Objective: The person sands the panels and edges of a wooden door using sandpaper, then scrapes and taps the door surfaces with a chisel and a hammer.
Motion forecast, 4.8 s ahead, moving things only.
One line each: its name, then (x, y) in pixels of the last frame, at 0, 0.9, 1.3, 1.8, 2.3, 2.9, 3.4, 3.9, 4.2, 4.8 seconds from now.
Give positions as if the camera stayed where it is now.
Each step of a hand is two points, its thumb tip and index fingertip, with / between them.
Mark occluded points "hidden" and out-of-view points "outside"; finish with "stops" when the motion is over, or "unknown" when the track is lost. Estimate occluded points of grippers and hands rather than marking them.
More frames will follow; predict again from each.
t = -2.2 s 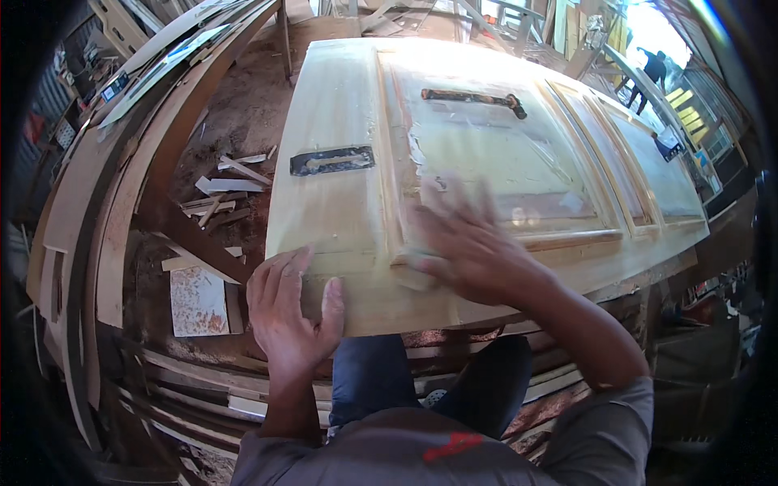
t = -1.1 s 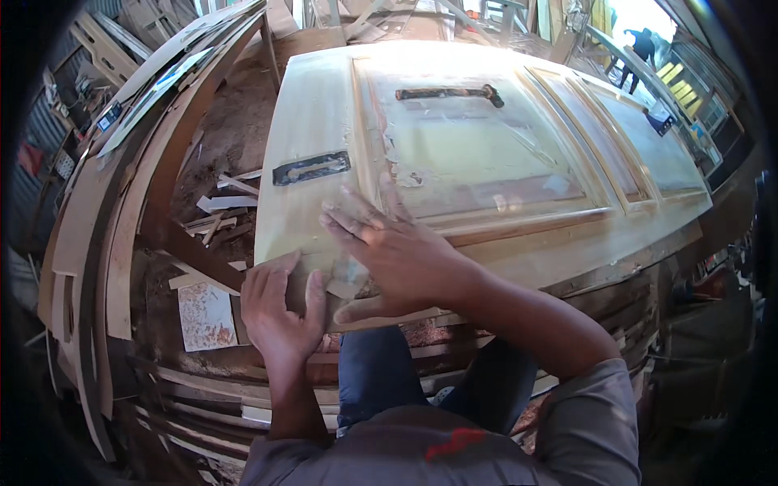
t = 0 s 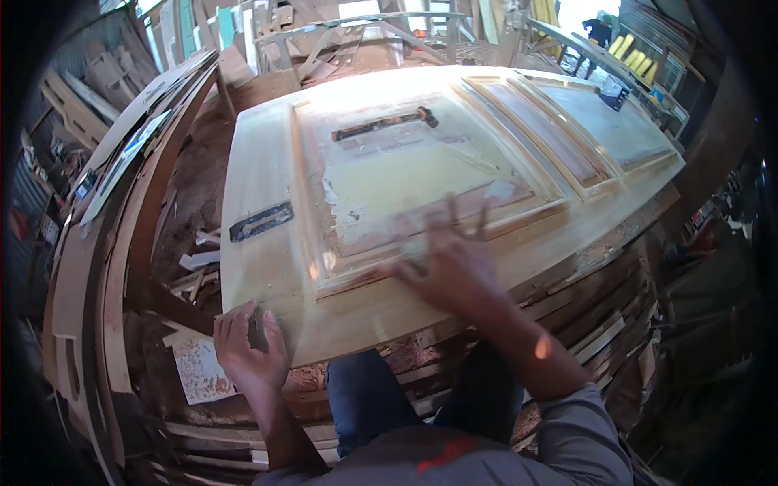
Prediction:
worn folded sandpaper: (419, 252) (438, 237) (425, 242) (527, 215) (571, 211) (584, 212) (552, 224) (517, 246) (488, 257) (550, 226)
right hand: (387, 268)/(431, 215) (370, 272)/(391, 236) (413, 255)/(430, 219) (503, 230)/(510, 206) (549, 221)/(562, 208) (579, 215)/(581, 222) (546, 236)/(543, 232) (505, 259)/(503, 253) (482, 271)/(476, 263) (539, 233)/(539, 233)

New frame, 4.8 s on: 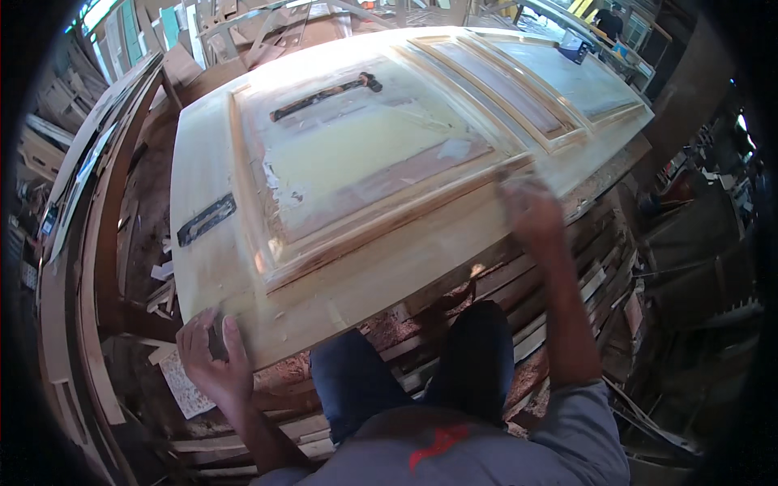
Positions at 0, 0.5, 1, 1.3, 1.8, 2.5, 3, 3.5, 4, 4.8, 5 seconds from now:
worn folded sandpaper: (514, 182) (446, 222) (368, 256) (289, 289) (327, 282) (378, 287) (402, 275) (353, 281) (394, 264) (281, 301) (287, 290)
left hand: (225, 323)/(213, 315) (226, 322)/(211, 314) (227, 321)/(212, 313) (230, 319)/(215, 311) (231, 320)/(215, 310) (229, 325)/(214, 317) (231, 328)/(215, 318) (234, 326)/(220, 317) (340, 328)/(320, 282) (274, 303)/(279, 272) (274, 296)/(279, 273)
right hand: (502, 191)/(502, 191) (445, 243)/(436, 235) (377, 289)/(364, 286) (314, 330)/(294, 318) (331, 326)/(319, 312) (377, 321)/(368, 318) (397, 298)/(388, 293) (349, 315)/(336, 306) (454, 252)/(412, 235) (483, 156)/(484, 155) (482, 157)/(486, 158)

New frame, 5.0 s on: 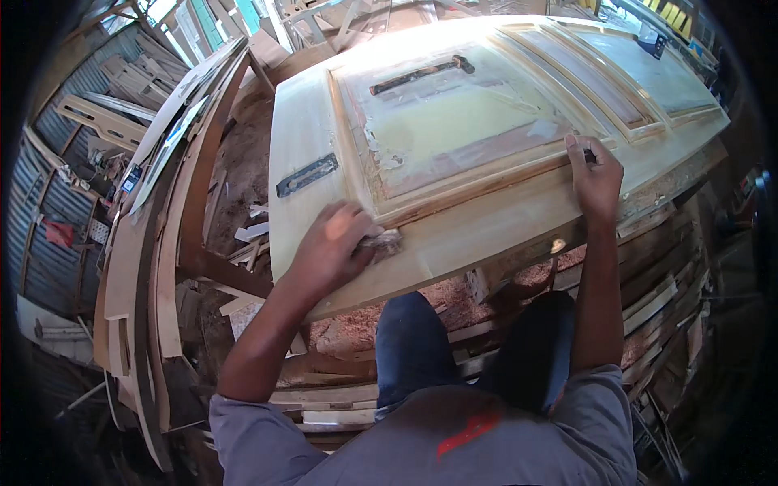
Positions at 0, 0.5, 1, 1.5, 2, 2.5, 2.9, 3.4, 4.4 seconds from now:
worn folded sandpaper: (379, 242) (418, 227) (477, 205) (508, 190) (543, 178) (591, 160) (587, 158) (598, 158) (600, 158)
left hand: (366, 247)/(374, 225) (406, 229)/(408, 215) (471, 204)/(466, 189) (495, 189)/(491, 177) (517, 174)/(526, 164) (573, 156)/(581, 145) (573, 154)/(581, 145) (594, 152)/(592, 147) (591, 157)/(591, 151)
right hand: (569, 139)/(572, 141) (575, 137)/(580, 147) (570, 131)/(576, 147) (579, 132)/(581, 151) (620, 125)/(631, 121) (619, 122)/(629, 124) (625, 120)/(630, 120) (634, 109)/(647, 108) (641, 114)/(653, 112)

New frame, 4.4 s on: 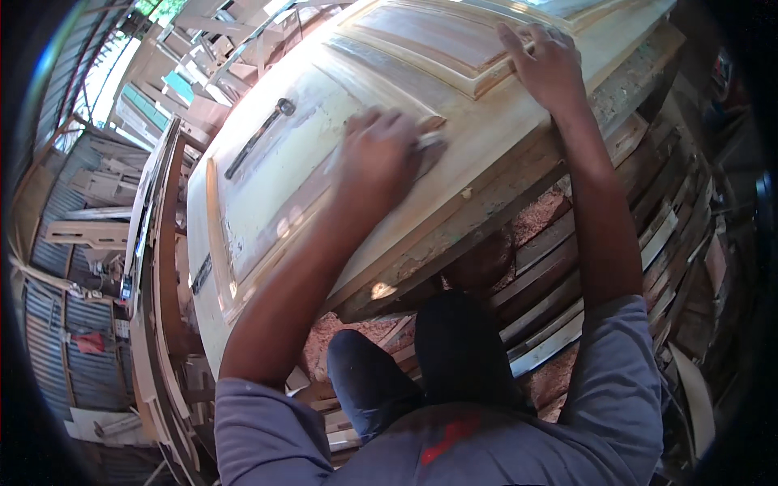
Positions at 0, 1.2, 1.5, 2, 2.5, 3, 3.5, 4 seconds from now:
worn folded sandpaper: (428, 146) (450, 131) (457, 123) (399, 162) (354, 207) (320, 231) (369, 185) (394, 163)
left hand: (413, 152)/(405, 146) (433, 130)/(430, 124) (444, 115)/(437, 113) (383, 165)/(385, 156) (337, 211)/(334, 205) (309, 231)/(297, 232) (359, 190)/(346, 183) (382, 164)/(375, 156)

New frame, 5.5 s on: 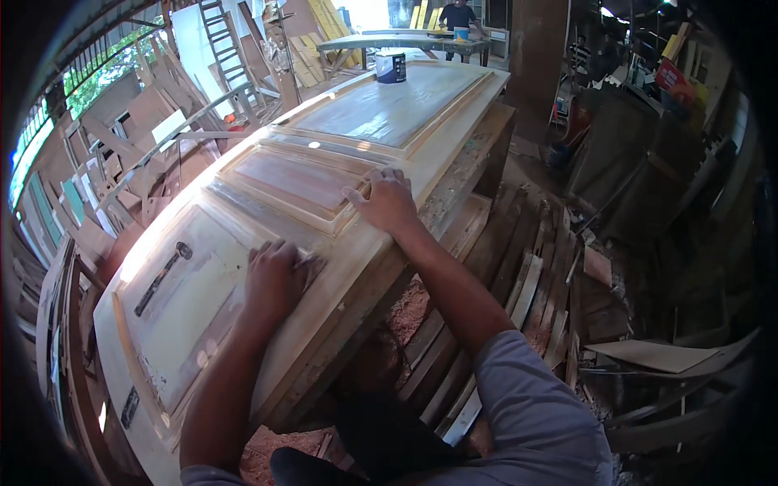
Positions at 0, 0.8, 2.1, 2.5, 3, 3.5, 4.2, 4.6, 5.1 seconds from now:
worn folded sandpaper: (309, 265) (303, 264) (290, 290) (302, 280) (297, 286) (290, 297) (285, 303) (277, 313) (293, 294)
left hand: (301, 266)/(292, 265) (291, 262)/(295, 249) (283, 284)/(280, 279) (294, 276)/(288, 269) (286, 281)/(282, 277) (281, 289)/(276, 284) (276, 292)/(273, 293) (270, 305)/(265, 302) (282, 287)/(279, 282)

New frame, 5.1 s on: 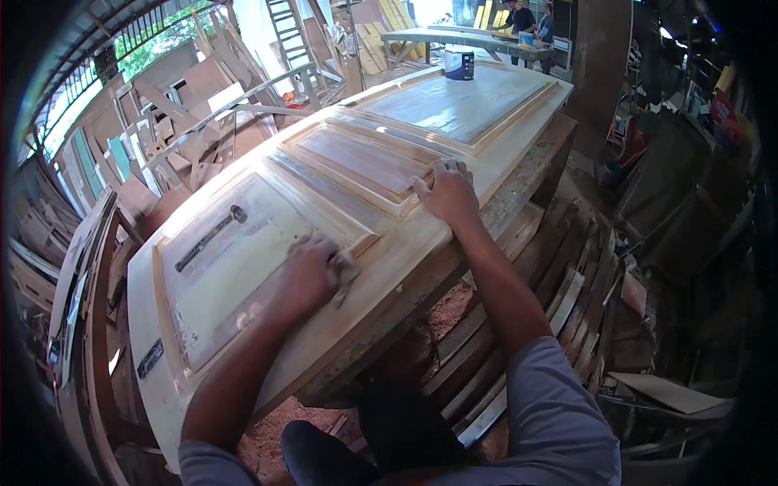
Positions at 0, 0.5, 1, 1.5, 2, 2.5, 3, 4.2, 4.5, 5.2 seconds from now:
worn folded sandpaper: (344, 272) (354, 262) (362, 254) (340, 271) (323, 287) (287, 323) (282, 328) (296, 314) (296, 317) (323, 295)
left hand: (334, 264)/(332, 259) (345, 255)/(344, 252) (353, 246)/(348, 244) (328, 267)/(325, 265) (308, 283)/(309, 277) (278, 314)/(279, 305) (274, 322)/(271, 315) (286, 308)/(284, 300) (287, 312)/(288, 299) (311, 285)/(312, 279)

